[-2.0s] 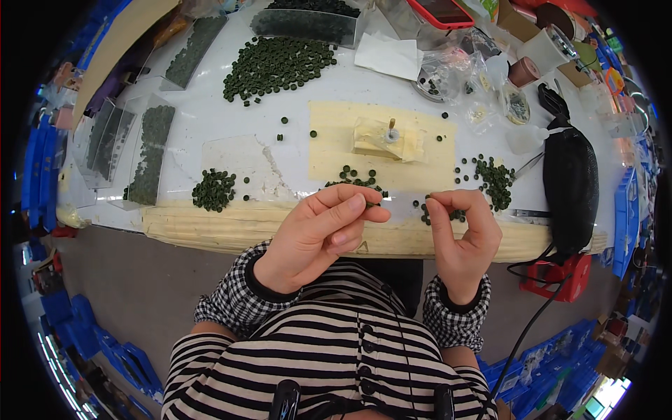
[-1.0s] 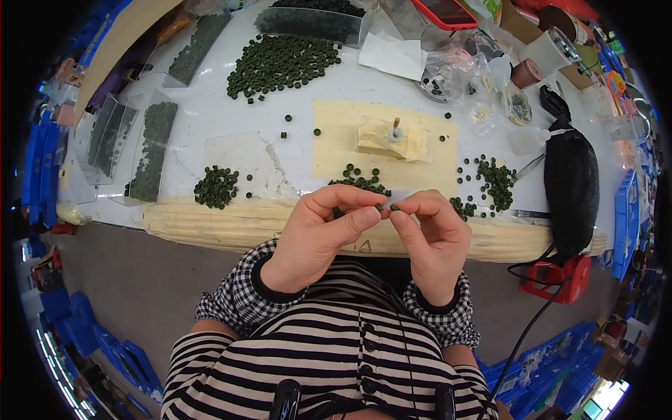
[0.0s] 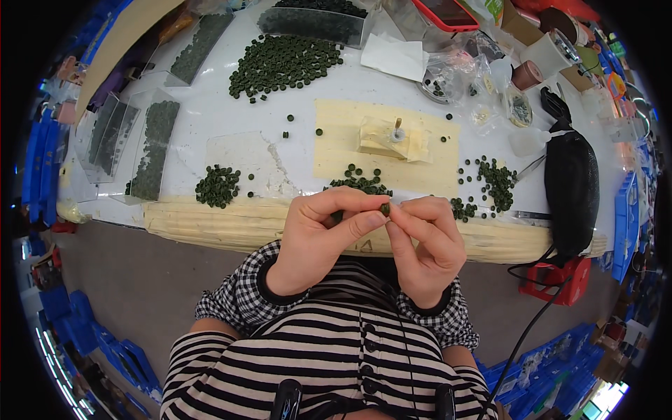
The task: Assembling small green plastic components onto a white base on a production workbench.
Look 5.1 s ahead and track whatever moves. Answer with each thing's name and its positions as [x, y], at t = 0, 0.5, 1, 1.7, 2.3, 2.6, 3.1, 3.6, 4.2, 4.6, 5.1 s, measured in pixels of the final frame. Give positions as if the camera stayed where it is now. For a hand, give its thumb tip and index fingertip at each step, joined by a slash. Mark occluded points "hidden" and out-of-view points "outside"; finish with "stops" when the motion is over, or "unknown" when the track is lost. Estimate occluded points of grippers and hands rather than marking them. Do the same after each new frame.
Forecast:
small green plastic cap: hidden hidden hidden hidden hidden hidden [368, 209] [375, 211] [382, 220] [381, 221] [383, 214]
small green plastic insert: hidden hidden hidden hidden hidden hidden [406, 202] [404, 214] [391, 218] hidden hidden
left hand: [375, 219]/[382, 202] [375, 226]/[384, 210] [375, 223]/[381, 207] [371, 229]/[380, 217] [316, 175]/[331, 156] [312, 169]/[345, 174] [362, 204]/[387, 192] [363, 212]/[383, 199] [371, 225]/[380, 210] [375, 232]/[377, 216] [376, 225]/[382, 206]
right hand: [386, 224]/[390, 209] [387, 234]/[387, 220] [387, 231]/[391, 215] [384, 240]/[385, 223] [426, 206]/[429, 199] [427, 206]/[434, 204] [409, 214]/[413, 205] [404, 224]/[404, 209] [389, 227]/[397, 217] [388, 229]/[393, 216] [388, 232]/[390, 216]

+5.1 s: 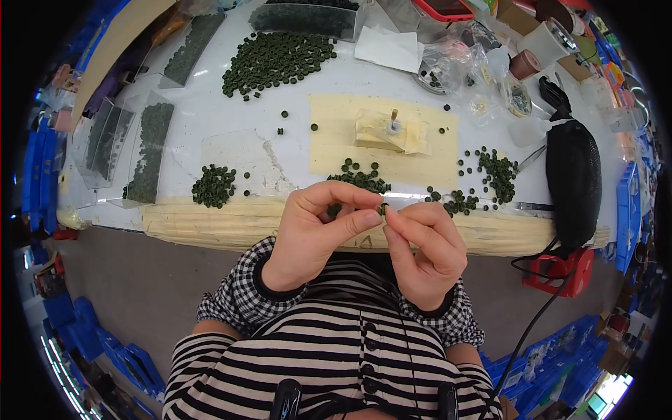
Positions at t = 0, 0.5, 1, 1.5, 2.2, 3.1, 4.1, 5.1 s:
small green plastic cap: hidden hidden hidden hidden hidden hidden [328, 171] [288, 174]
left hand: [375, 219]/[380, 200] [371, 218]/[378, 200] [370, 219]/[375, 200] [371, 218]/[381, 200] [371, 217]/[380, 200] [359, 214]/[365, 198] [314, 172]/[349, 178] [278, 177]/[278, 167]

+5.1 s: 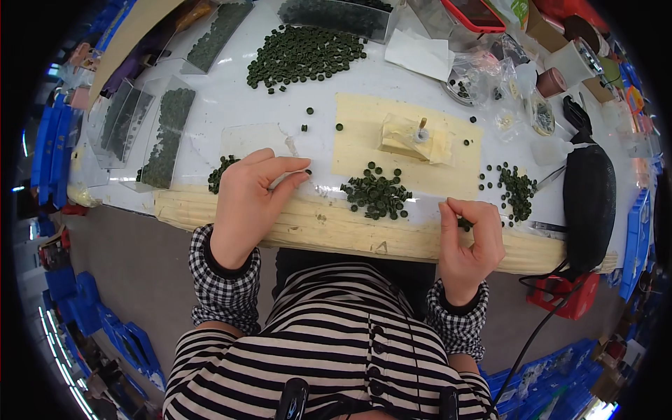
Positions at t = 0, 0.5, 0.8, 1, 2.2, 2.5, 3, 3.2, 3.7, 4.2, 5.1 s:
small green plastic cap: [309, 172] [327, 167] hidden hidden [401, 215] [404, 219] [410, 217] [412, 216] [407, 225] [405, 219] [403, 220]
left hand: [298, 174]/[299, 164] [309, 185]/[312, 168] [315, 184]/[323, 165] [316, 176]/[323, 166] [391, 217]/[405, 204] [391, 218]/[403, 213] [397, 212]/[405, 210] [402, 225]/[408, 212] [394, 227]/[407, 209] [392, 228]/[405, 210] [389, 228]/[400, 207]
right hand: [444, 206]/[454, 206] [437, 220]/[445, 210] [435, 219]/[439, 206] [433, 221]/[435, 208] [416, 228]/[424, 215] [408, 228]/[417, 218] [403, 231]/[411, 217] [409, 232]/[418, 216] [405, 242]/[408, 223] stops

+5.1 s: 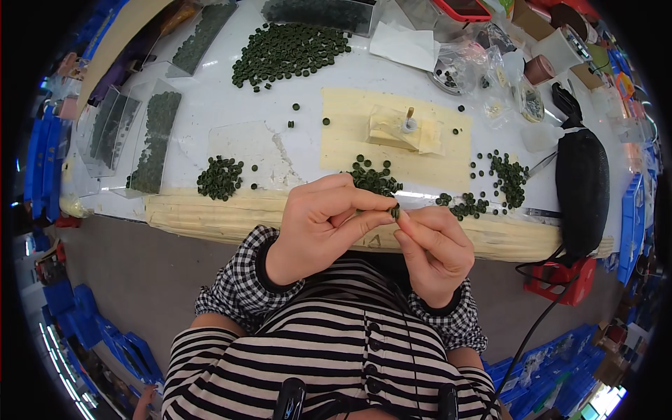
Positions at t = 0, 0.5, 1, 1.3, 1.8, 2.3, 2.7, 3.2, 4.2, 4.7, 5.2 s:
small green plastic insert: hidden hidden hidden hidden hidden [429, 208] [413, 214] [402, 223] hidden hidden hidden
left hand: [381, 221]/[391, 199] [380, 224]/[393, 204] [372, 219]/[393, 203] [346, 194]/[356, 175] [296, 152]/[329, 149] [366, 191]/[395, 181] [373, 205]/[399, 197] [379, 231]/[387, 209] [380, 227]/[390, 208] [377, 217]/[388, 207] [378, 221]/[388, 212]
right hand: [397, 232]/[399, 215] [394, 233]/[398, 217] [395, 235]/[400, 215] [449, 202]/[457, 195] [440, 199]/[447, 196] [426, 213]/[433, 208] [414, 224]/[420, 209] [401, 232]/[408, 221] [401, 232]/[401, 215] [399, 238]/[399, 216] [396, 238]/[395, 221]

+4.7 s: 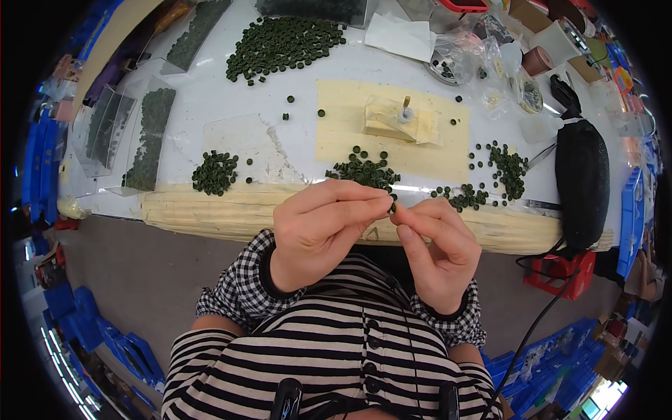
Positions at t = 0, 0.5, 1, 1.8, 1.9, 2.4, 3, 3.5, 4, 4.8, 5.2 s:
small green plastic insert: hidden hidden hidden hidden hidden hidden hidden [410, 210] [401, 213] [393, 214] hidden
left hand: [374, 209]/[385, 199] [375, 214]/[385, 204] [372, 218]/[380, 205] [373, 226]/[381, 214] [374, 227]/[382, 212] [343, 181]/[347, 158] [332, 172]/[368, 166] [371, 206]/[395, 194] [374, 221]/[384, 199] [379, 227]/[383, 209] [373, 221]/[380, 205]
right hand: [397, 230]/[396, 208] [394, 230]/[392, 212] [395, 229]/[395, 210] [396, 233]/[392, 218] [395, 233]/[392, 218] [478, 171]/[484, 167] [440, 193]/[446, 187] [406, 221]/[414, 206] [400, 223]/[408, 211] [389, 227]/[395, 214] [387, 227]/[388, 211]

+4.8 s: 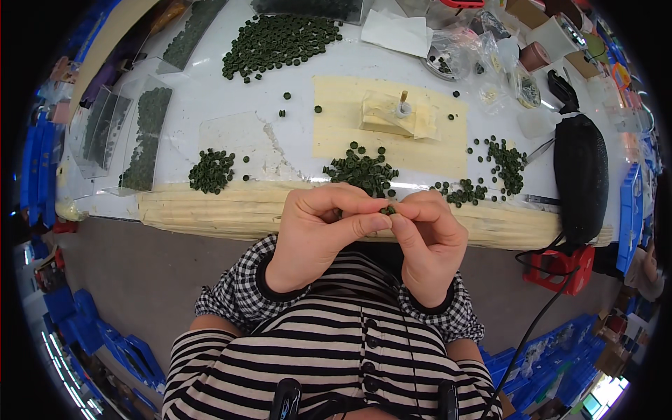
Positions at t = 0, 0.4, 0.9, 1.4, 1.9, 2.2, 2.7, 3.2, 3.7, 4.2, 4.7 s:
small green plastic cap: [384, 211] [382, 205] [382, 229] [394, 257] [394, 222] [396, 210] [395, 199] [391, 206] stops
left hand: [377, 223]/[381, 205] [371, 217]/[378, 201] [370, 236]/[379, 223] [381, 264]/[389, 248] [381, 230]/[390, 215] [384, 214]/[393, 201] [381, 207]/[390, 191] [380, 214]/[388, 198] stops
right hand: [387, 223]/[394, 209] [386, 223]/[386, 207] [387, 245]/[388, 230] [395, 271]/[400, 260] [395, 240]/[398, 224] [399, 227]/[399, 211] [399, 218]/[400, 198] [395, 222]/[395, 205] [398, 219]/[400, 200] [396, 222]/[397, 204] [394, 224]/[395, 208]

